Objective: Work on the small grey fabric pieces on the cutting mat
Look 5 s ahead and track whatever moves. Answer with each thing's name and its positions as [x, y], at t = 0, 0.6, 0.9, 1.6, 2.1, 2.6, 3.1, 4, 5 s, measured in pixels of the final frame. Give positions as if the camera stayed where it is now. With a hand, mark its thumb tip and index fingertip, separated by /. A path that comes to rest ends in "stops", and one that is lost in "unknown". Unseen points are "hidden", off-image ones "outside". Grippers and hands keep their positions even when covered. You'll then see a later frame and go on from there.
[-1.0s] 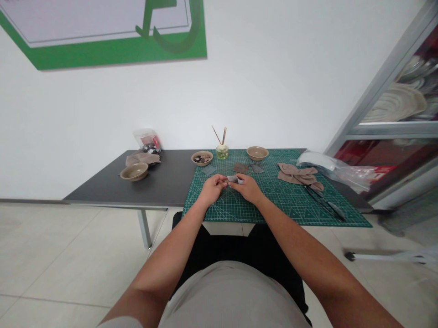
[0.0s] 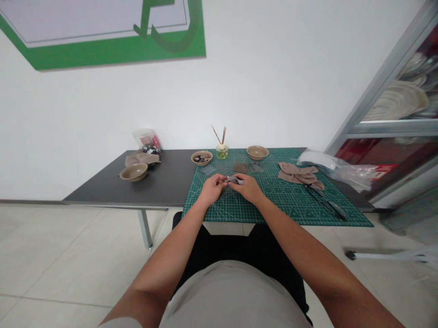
right hand: [230, 183]/[229, 181] [230, 182]/[230, 182] [233, 179]/[233, 179] [233, 180]/[232, 180] [230, 183]/[230, 183] [230, 183]/[230, 183] [230, 185]/[231, 185] [234, 179]/[231, 176] [232, 186]/[222, 175]

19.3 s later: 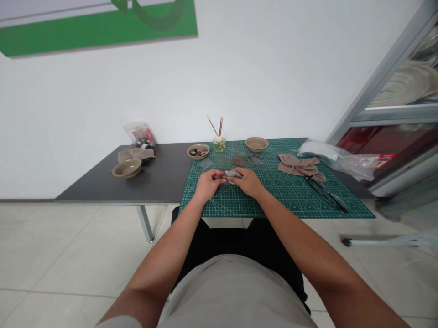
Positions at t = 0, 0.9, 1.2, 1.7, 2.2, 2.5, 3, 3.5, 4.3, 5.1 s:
small grey abrasive sheet: [232, 174] [232, 175] [232, 176] [232, 175] [232, 175] [232, 176] [232, 176] [231, 176] [232, 175] [225, 184]
right hand: [229, 178]/[228, 177] [228, 178]/[226, 178] [228, 178]/[227, 177] [230, 176]/[228, 174] [230, 176]/[228, 174] [228, 178]/[226, 176] [228, 178]/[227, 176] [228, 178]/[227, 176] [232, 175]/[233, 168] [227, 179]/[227, 177]

